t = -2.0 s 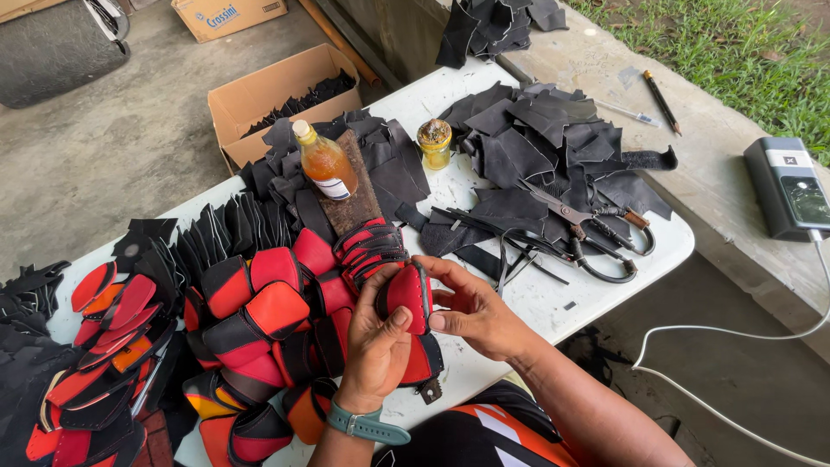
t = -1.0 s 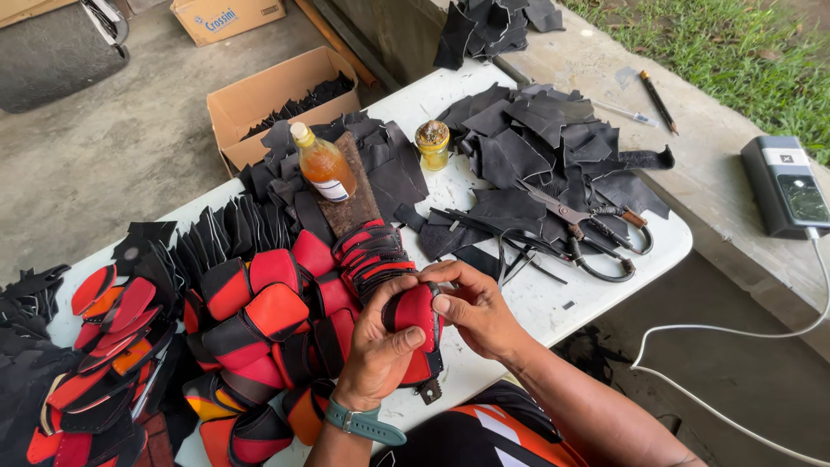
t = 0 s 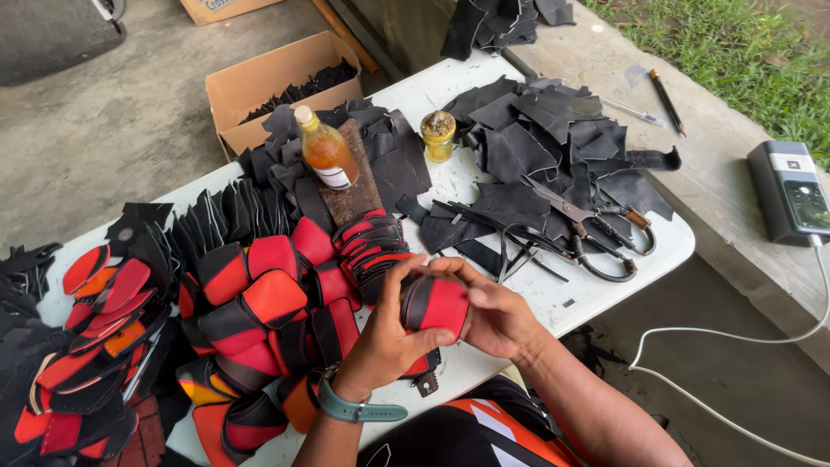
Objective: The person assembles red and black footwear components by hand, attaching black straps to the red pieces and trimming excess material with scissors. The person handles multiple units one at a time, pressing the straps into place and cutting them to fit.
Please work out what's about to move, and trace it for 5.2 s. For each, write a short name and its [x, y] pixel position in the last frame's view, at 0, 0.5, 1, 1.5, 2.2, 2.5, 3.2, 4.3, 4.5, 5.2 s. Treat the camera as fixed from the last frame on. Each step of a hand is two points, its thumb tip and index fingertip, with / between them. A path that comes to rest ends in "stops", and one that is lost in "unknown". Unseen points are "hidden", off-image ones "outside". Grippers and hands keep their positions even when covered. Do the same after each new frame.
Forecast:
crimson and black leather pouch: [434, 305] [467, 290] [390, 292] [267, 378] [306, 387] [308, 386] [315, 381] stops
orange-red and black leather pouch: [420, 361] [420, 361] [420, 361] hidden hidden hidden [408, 361] [399, 305] [415, 323] [394, 323]
left hand: [452, 337]/[423, 261] [386, 339]/[367, 293] [235, 345]/[228, 332] [303, 382]/[281, 339] [314, 430]/[280, 377] [303, 428]/[269, 379] [343, 415]/[309, 384] [391, 302]/[375, 270] [410, 317]/[404, 280] [415, 325]/[394, 274]
right hand: [468, 294]/[440, 273] [497, 277]/[462, 251] [423, 279]/[404, 254] [341, 383]/[323, 317] [328, 390]/[313, 339] [322, 384]/[314, 349] [425, 395]/[387, 334] [444, 316]/[437, 306] [437, 313]/[437, 299] [409, 315]/[416, 301]

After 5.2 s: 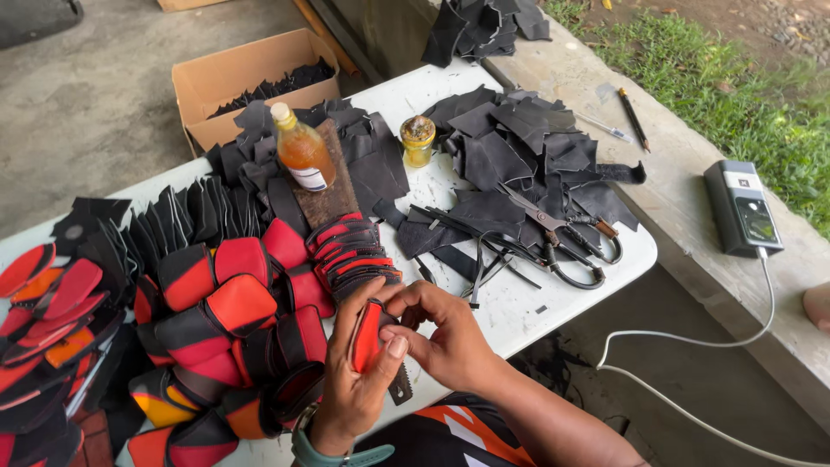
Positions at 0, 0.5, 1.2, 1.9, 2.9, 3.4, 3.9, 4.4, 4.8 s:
orange-red and black leather pouch: [371, 336] [437, 285] [418, 310] [396, 320] [397, 316] [395, 312] [395, 315] [399, 312] [404, 316]
left hand: [396, 341]/[375, 288] [430, 338]/[388, 258] [398, 349]/[393, 292] [397, 342]/[391, 276] [407, 341]/[399, 290] [398, 324]/[391, 286] [395, 310]/[394, 288] [408, 316]/[400, 282] [403, 309]/[404, 289]
right hand: [389, 330]/[397, 316] [437, 278]/[430, 269] [449, 344]/[425, 296] [429, 327]/[414, 303] [422, 336]/[421, 299] [417, 327]/[417, 298] [411, 327]/[417, 299] [414, 323]/[420, 301] [418, 320]/[423, 302]

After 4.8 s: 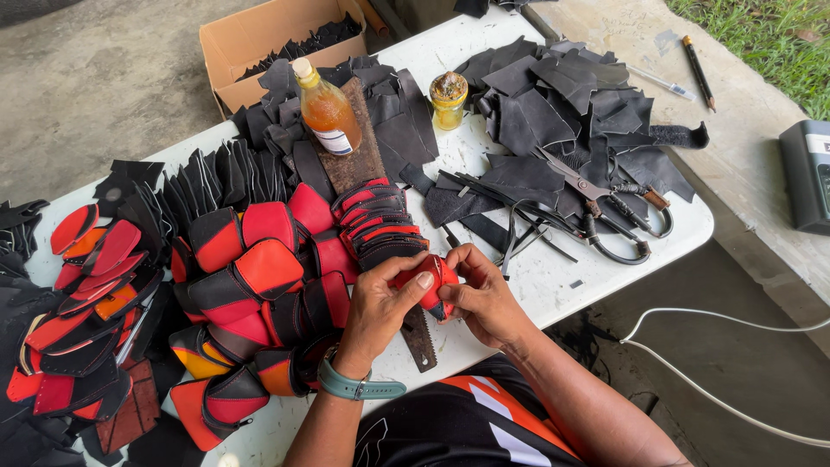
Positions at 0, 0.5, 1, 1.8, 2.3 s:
orange-red and black leather pouch: [429, 283] [431, 290] [440, 318] [444, 315] [442, 311]
left hand: [428, 275]/[430, 255] [435, 281]/[433, 274] [437, 326]/[441, 304] [440, 318]/[428, 296] [441, 328]/[427, 287]
right hand: [444, 287]/[450, 269] [436, 294]/[447, 278] [470, 343]/[459, 303] [452, 320]/[453, 296] [455, 330]/[455, 289]

